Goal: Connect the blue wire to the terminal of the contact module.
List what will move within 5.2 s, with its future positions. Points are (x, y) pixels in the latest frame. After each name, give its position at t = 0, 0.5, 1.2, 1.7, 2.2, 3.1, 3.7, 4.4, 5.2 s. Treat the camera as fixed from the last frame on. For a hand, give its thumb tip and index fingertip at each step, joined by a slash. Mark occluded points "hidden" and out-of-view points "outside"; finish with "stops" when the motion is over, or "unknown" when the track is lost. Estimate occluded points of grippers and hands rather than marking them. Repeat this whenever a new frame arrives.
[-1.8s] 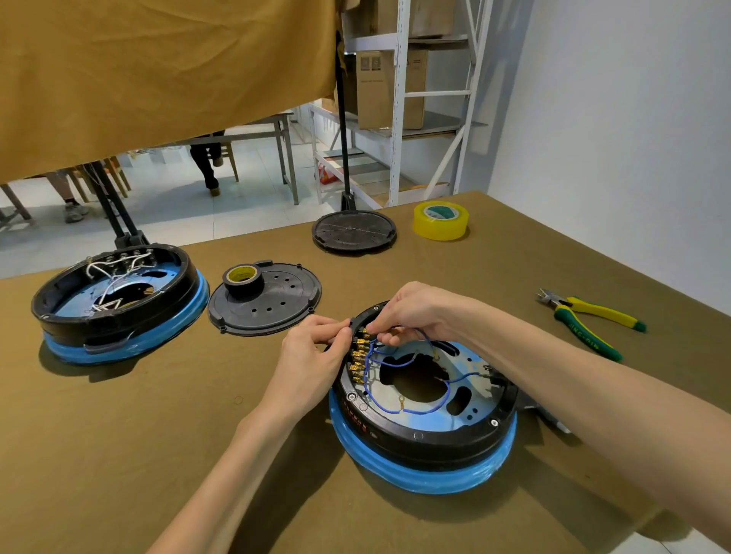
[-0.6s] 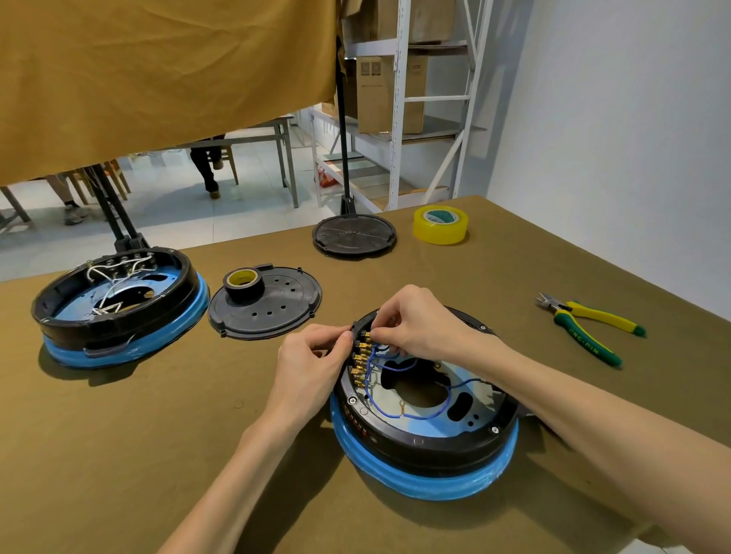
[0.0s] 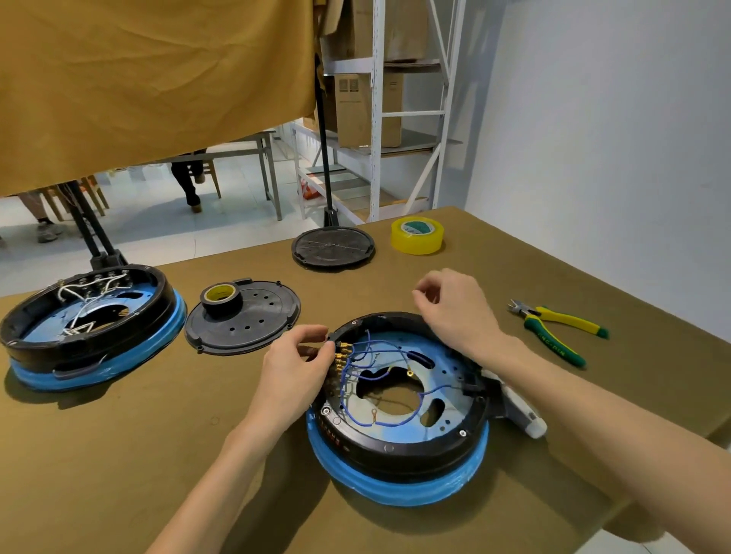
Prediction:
yellow and green cutting pliers: (551, 327) (540, 319) (457, 315) (421, 361) (409, 354) (440, 334) (431, 324) (423, 328) (449, 311)
left hand: (326, 337)/(326, 324) (353, 326)/(354, 317) (347, 332)/(347, 322) (344, 336)/(347, 325) (343, 339)/(344, 325) stops
right hand: (415, 290)/(414, 296) (521, 320)/(555, 314) (421, 278)/(428, 311) (386, 334)/(406, 383) (375, 330)/(396, 375) (387, 333)/(426, 342) (389, 327)/(420, 340) (384, 331)/(415, 341) (421, 298)/(428, 319)

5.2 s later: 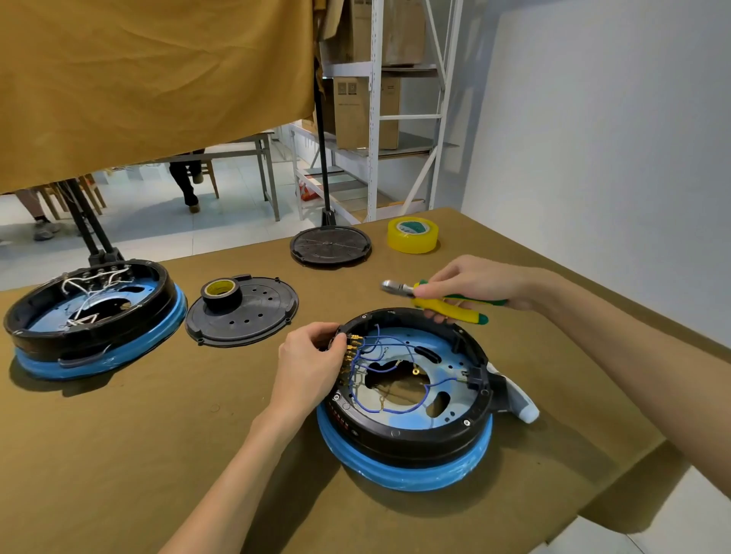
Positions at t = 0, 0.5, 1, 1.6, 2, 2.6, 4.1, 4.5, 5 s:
round black and blue appliance base with blue wiring: (404, 399) (404, 399) (404, 399) (404, 399) (404, 399) (404, 399) (396, 394) (341, 393) (342, 393)
yellow and green cutting pliers: (441, 303) (452, 309) (468, 321) stops
short blue wire: hidden hidden hidden hidden hidden hidden hidden (424, 315) (405, 319)
left hand: (339, 331)/(338, 321) (339, 331)/(338, 324) (336, 331)/(336, 323) (325, 336)/(329, 331) (326, 341)/(331, 335) (326, 336)/(335, 326) (350, 353)/(377, 332) (295, 346)/(330, 337) (300, 344)/(329, 341)
right hand: (414, 291)/(421, 312) (442, 312)/(459, 313) (362, 338)/(359, 334) (350, 343)/(355, 340) (350, 345)/(348, 348) (378, 339)/(381, 345) (473, 304)/(462, 307) (441, 308)/(433, 315) (415, 313)/(419, 313)

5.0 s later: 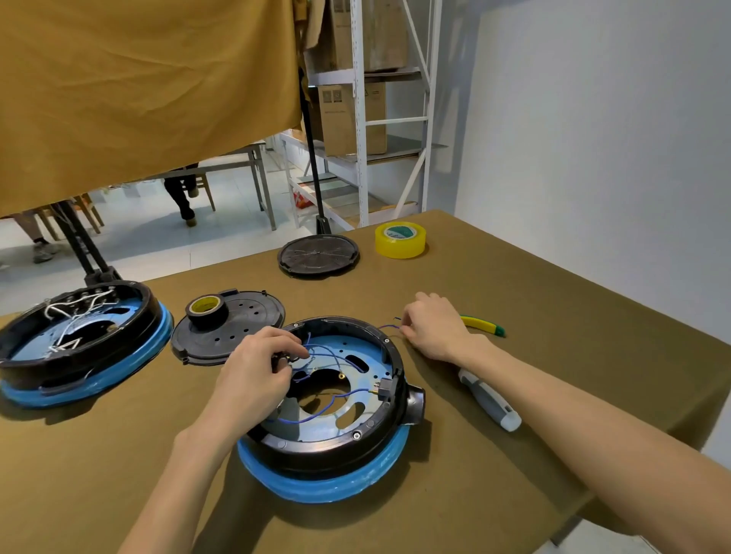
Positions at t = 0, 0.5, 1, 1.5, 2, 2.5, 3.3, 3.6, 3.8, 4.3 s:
round black and blue appliance base with blue wiring: (326, 408) (321, 410) (319, 409) (314, 415) (313, 415) (314, 415) (311, 416) stops
short blue wire: (391, 327) (351, 348) (349, 379) (364, 375) (369, 375) (372, 374) (370, 374) (373, 375) (372, 375) (364, 364)
short blue wire: hidden hidden (402, 322) (402, 322) (402, 322) (402, 322) (402, 322) (402, 322) (403, 314) (405, 297)
left hand: (281, 360)/(310, 355) (348, 356)/(359, 336) (331, 361)/(361, 369) (363, 368)/(369, 369) (368, 370)/(375, 372) (370, 370)/(376, 370) (369, 370)/(372, 371) (371, 367)/(374, 370) (368, 368)/(371, 368) (355, 356)/(364, 351)
right hand: (401, 320)/(405, 320) (356, 352)/(353, 343) (378, 348)/(390, 368) (365, 339)/(362, 351) (364, 337)/(354, 347) (367, 334)/(355, 343) (369, 332)/(354, 336) (370, 333)/(352, 337) (379, 313)/(376, 333) (406, 296)/(405, 296)

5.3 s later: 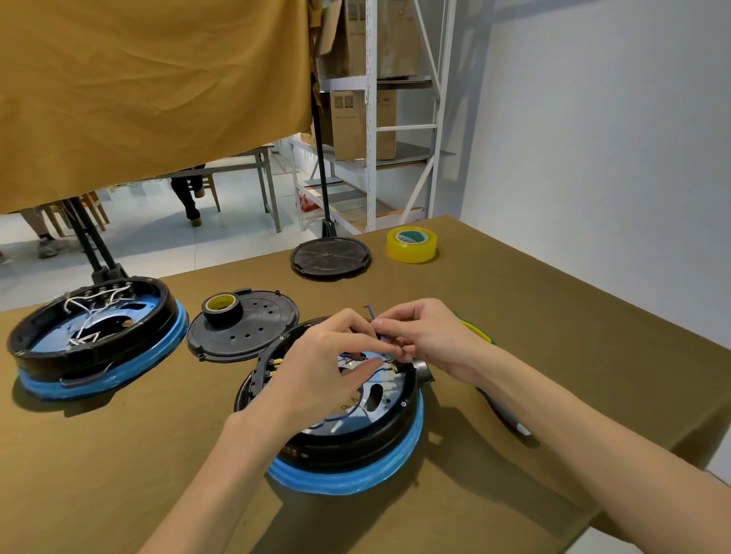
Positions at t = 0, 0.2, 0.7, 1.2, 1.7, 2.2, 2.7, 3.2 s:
short blue wire: (375, 321) (383, 332) (374, 360) (380, 364) (384, 363) (386, 364) (383, 363) (378, 354)
left hand: (382, 358)/(396, 347) (380, 347)/(385, 342) (374, 355)/(379, 357) (378, 360)/(385, 361) (381, 363)/(387, 361) (382, 364)/(393, 362) (381, 359)/(384, 359) (308, 347)/(307, 322)
right hand: (374, 324)/(368, 332) (380, 317)/(372, 330) (391, 331)/(383, 332) (390, 331)/(383, 333) (392, 332)/(384, 335) (391, 331)/(385, 337) (391, 331)/(384, 336) (396, 325)/(381, 332)

